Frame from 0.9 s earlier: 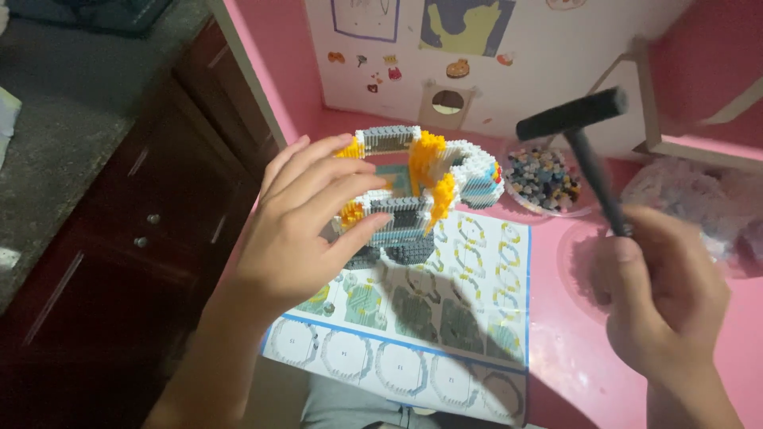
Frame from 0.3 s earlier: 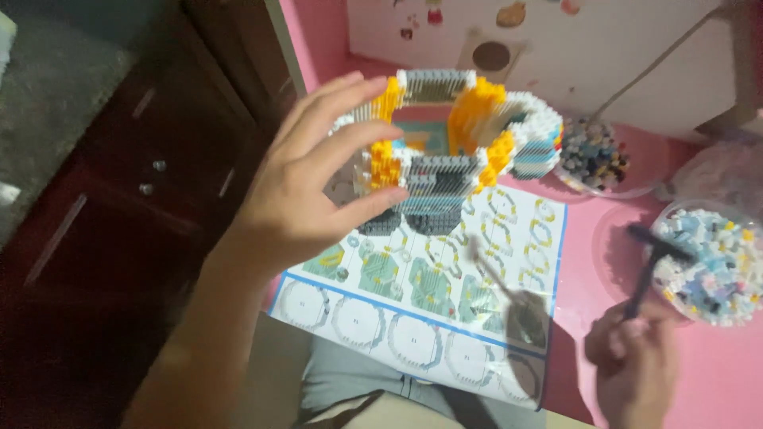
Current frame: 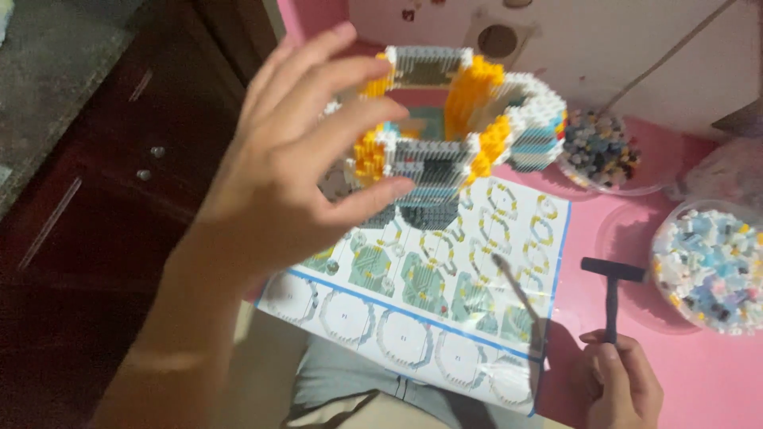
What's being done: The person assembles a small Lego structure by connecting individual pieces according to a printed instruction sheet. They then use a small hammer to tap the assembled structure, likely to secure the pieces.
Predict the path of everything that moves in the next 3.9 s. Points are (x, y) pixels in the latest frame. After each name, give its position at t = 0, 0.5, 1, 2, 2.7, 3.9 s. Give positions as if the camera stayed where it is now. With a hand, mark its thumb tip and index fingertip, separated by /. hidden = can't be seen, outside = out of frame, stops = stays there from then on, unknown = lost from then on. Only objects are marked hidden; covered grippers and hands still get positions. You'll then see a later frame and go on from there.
small black hammer: (612, 298) (617, 168) (670, 94) (624, 38) outside (463, 33)
white, yellow and blue brick model: (427, 143) (448, 131) (443, 126) (392, 138) (386, 143) (405, 136)
left hand: (412, 180)/(400, 121) (464, 144)/(452, 157) (463, 145)/(448, 155) (323, 128)/(312, 70) (314, 126)/(311, 73) (321, 17)/(357, 58)
right hand: (606, 344)/(586, 340) (658, 240)/(628, 216) (721, 183)/(706, 159) (684, 130)/(664, 110) (595, 98)/(578, 99) (528, 119)/(514, 106)

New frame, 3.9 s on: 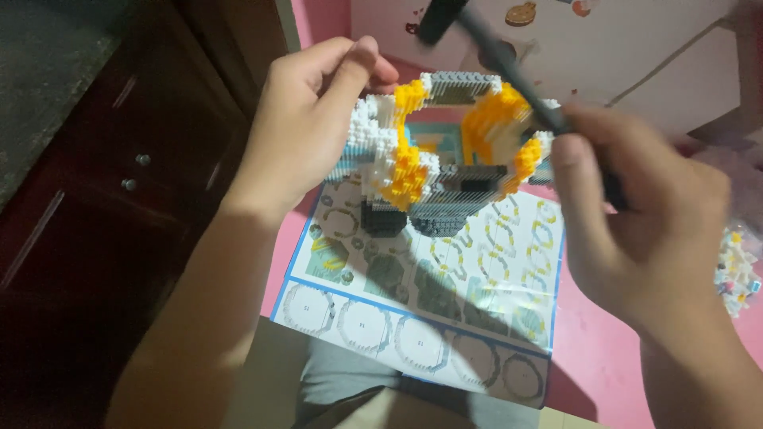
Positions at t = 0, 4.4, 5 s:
small black hammer: (501, 66) hidden (733, 320)
white, yellow and blue brick model: (441, 157) (428, 158) (484, 215)
left hand: (369, 48)/(394, 84) (360, 146)/(348, 95) (490, 293)/(437, 247)

